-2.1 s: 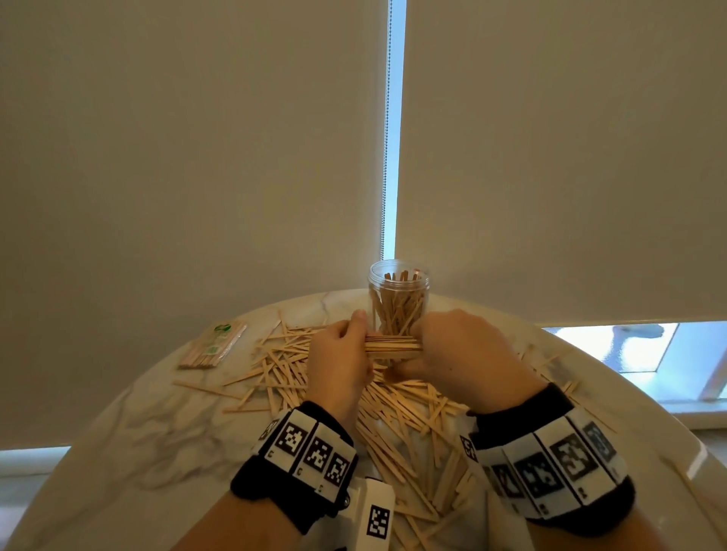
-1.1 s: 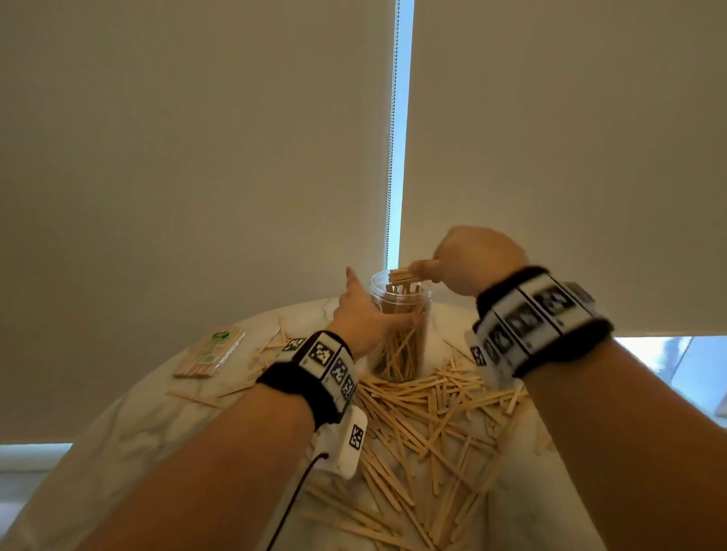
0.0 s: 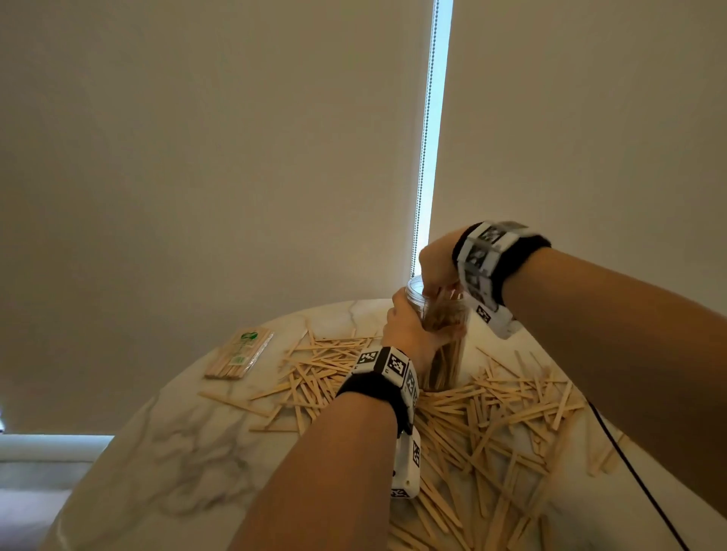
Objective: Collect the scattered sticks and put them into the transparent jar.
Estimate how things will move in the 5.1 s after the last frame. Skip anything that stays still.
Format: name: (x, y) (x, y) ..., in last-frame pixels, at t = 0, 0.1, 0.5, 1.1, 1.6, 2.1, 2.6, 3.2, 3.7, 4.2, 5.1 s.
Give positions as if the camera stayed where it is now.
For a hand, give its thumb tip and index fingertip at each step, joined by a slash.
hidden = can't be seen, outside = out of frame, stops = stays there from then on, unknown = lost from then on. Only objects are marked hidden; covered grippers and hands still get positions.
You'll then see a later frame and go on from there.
bundle of wooden sticks: hidden hidden hidden hidden hidden hidden hidden hidden hidden (483, 527) outside
left hand: (471, 330)/(414, 289) (471, 330)/(415, 289) (473, 333)/(415, 289) (461, 338)/(408, 303) outside/(430, 547) outside outside/(383, 536) outside/(385, 550) outside/(384, 541) (485, 490)/(468, 519) (576, 548)/outside
right hand: (429, 298)/(441, 292) (433, 298)/(439, 296) (430, 301)/(432, 296) (425, 267)/(429, 280) (597, 535)/(608, 527) outside outside outside outside (488, 527)/(483, 536) (530, 403)/(504, 446)

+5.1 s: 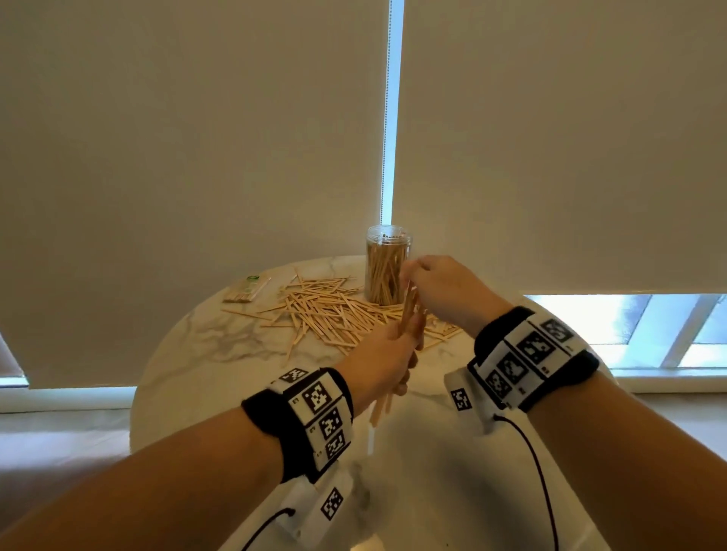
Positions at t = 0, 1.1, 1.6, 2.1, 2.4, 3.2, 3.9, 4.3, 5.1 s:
bundle of wooden sticks: (399, 337) hidden hidden hidden hidden (318, 346) (340, 303) (319, 291) (365, 296)
right hand: (407, 258)/(398, 284) (444, 357)/(449, 353) (378, 333)/(398, 335) (395, 347)/(401, 342) (398, 350)/(405, 349) (405, 344)/(405, 348) (356, 317)/(349, 318) (370, 295)/(367, 294) (367, 238)/(360, 259)

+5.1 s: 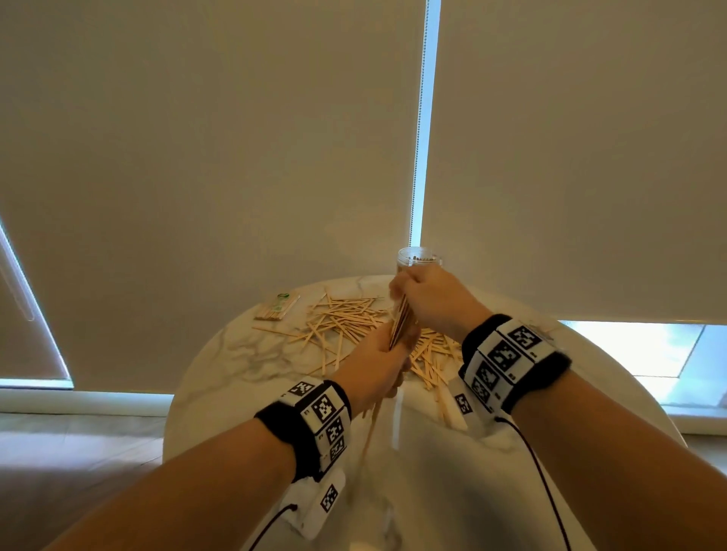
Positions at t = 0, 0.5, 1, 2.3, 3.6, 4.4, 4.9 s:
bundle of wooden sticks: (399, 324) (344, 308) (331, 314) (351, 309) (390, 332) (422, 250) (422, 260)
left hand: (420, 325)/(408, 347) (353, 281)/(356, 305) (337, 279)/(339, 308) (359, 291)/(367, 308) (371, 291)/(387, 326) (441, 269)/(390, 243) (435, 284)/(402, 250)
right hand: (402, 264)/(393, 284) (357, 379)/(375, 383) (368, 438)/(398, 449) (367, 379)/(363, 383) (403, 301)/(418, 342) (421, 233)/(433, 235) (414, 250)/(428, 249)

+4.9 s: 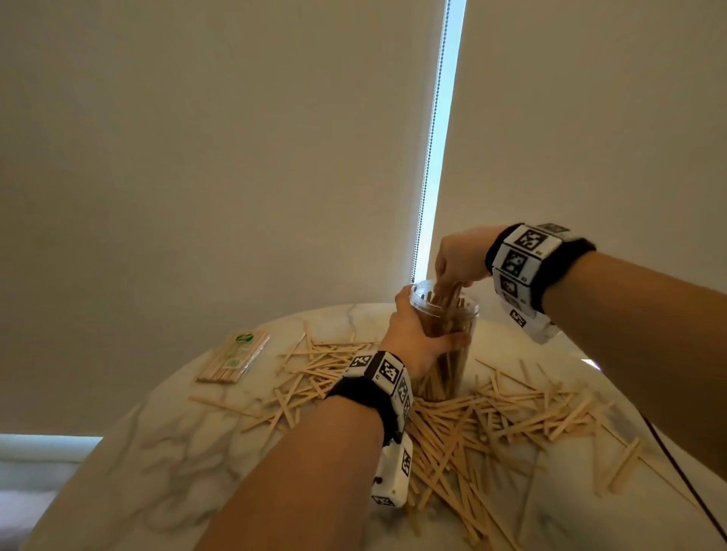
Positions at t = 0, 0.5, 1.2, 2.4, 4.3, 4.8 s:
bundle of wooden sticks: (446, 301) (444, 315) (443, 321) hidden hidden hidden
left hand: (469, 342)/(415, 284) (475, 340)/(416, 285) (466, 337)/(412, 284) (476, 347)/(414, 297) (280, 398)/(271, 409) (313, 405)/(280, 390)
right hand: (435, 287)/(453, 285) (437, 290)/(446, 299) (427, 294)/(419, 294) (440, 269)/(438, 277) (475, 453)/(474, 461) (374, 456)/(427, 438)

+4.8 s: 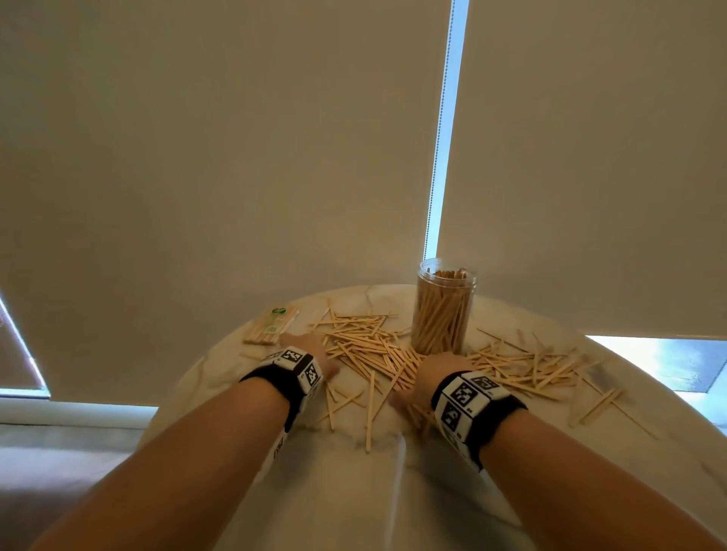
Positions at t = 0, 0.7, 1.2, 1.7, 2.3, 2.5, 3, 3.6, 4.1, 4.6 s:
bundle of wooden sticks: hidden hidden (458, 426) (386, 356) (390, 297) (432, 316) (475, 321) (386, 276) (405, 274) (421, 315)
left hand: (340, 358)/(312, 349) (375, 407)/(369, 398) (365, 376)/(375, 392) (394, 329)/(400, 343) (398, 276)/(411, 293) (437, 287)/(458, 300) (509, 327)/(498, 339) (386, 249)/(395, 262) (421, 266)/(439, 277) (396, 256)/(427, 268)
right hand: (389, 395)/(432, 385) (438, 425)/(448, 419) (449, 437)/(455, 444) (395, 375)/(392, 391) (425, 309)/(425, 312) (444, 285)/(447, 286) (472, 249)/(449, 266) (401, 322)/(409, 327) (412, 303)/(421, 325) (416, 330)/(433, 348)

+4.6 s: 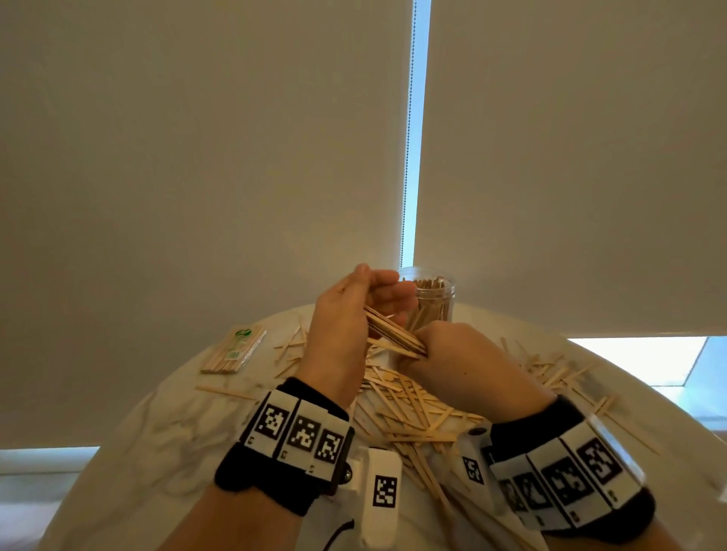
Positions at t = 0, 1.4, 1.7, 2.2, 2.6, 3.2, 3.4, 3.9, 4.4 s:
bundle of wooden sticks: (394, 333) (375, 329) (425, 296) (440, 283) (429, 299) (431, 296) (429, 300) hidden hidden
pile of loose wooden sticks: (407, 403) (407, 403) (407, 403) (407, 403) (407, 403) (407, 403) (407, 403) (407, 403) (452, 388)
left hand: (362, 267)/(397, 279) (367, 288)/(370, 327) (369, 287)/(378, 302) (455, 309)/(392, 268) (450, 309)/(393, 269) (449, 311)/(392, 271) (450, 311)/(393, 270) (336, 307)/(307, 309) (373, 357)/(329, 350)
right hand: (390, 350)/(410, 369) (373, 334)/(409, 357) (434, 291)/(454, 327) (428, 272)/(448, 262) (417, 283)/(429, 281) (421, 276)/(418, 278) (409, 277)/(428, 294) (532, 318)/(549, 335) (483, 363)/(521, 364)

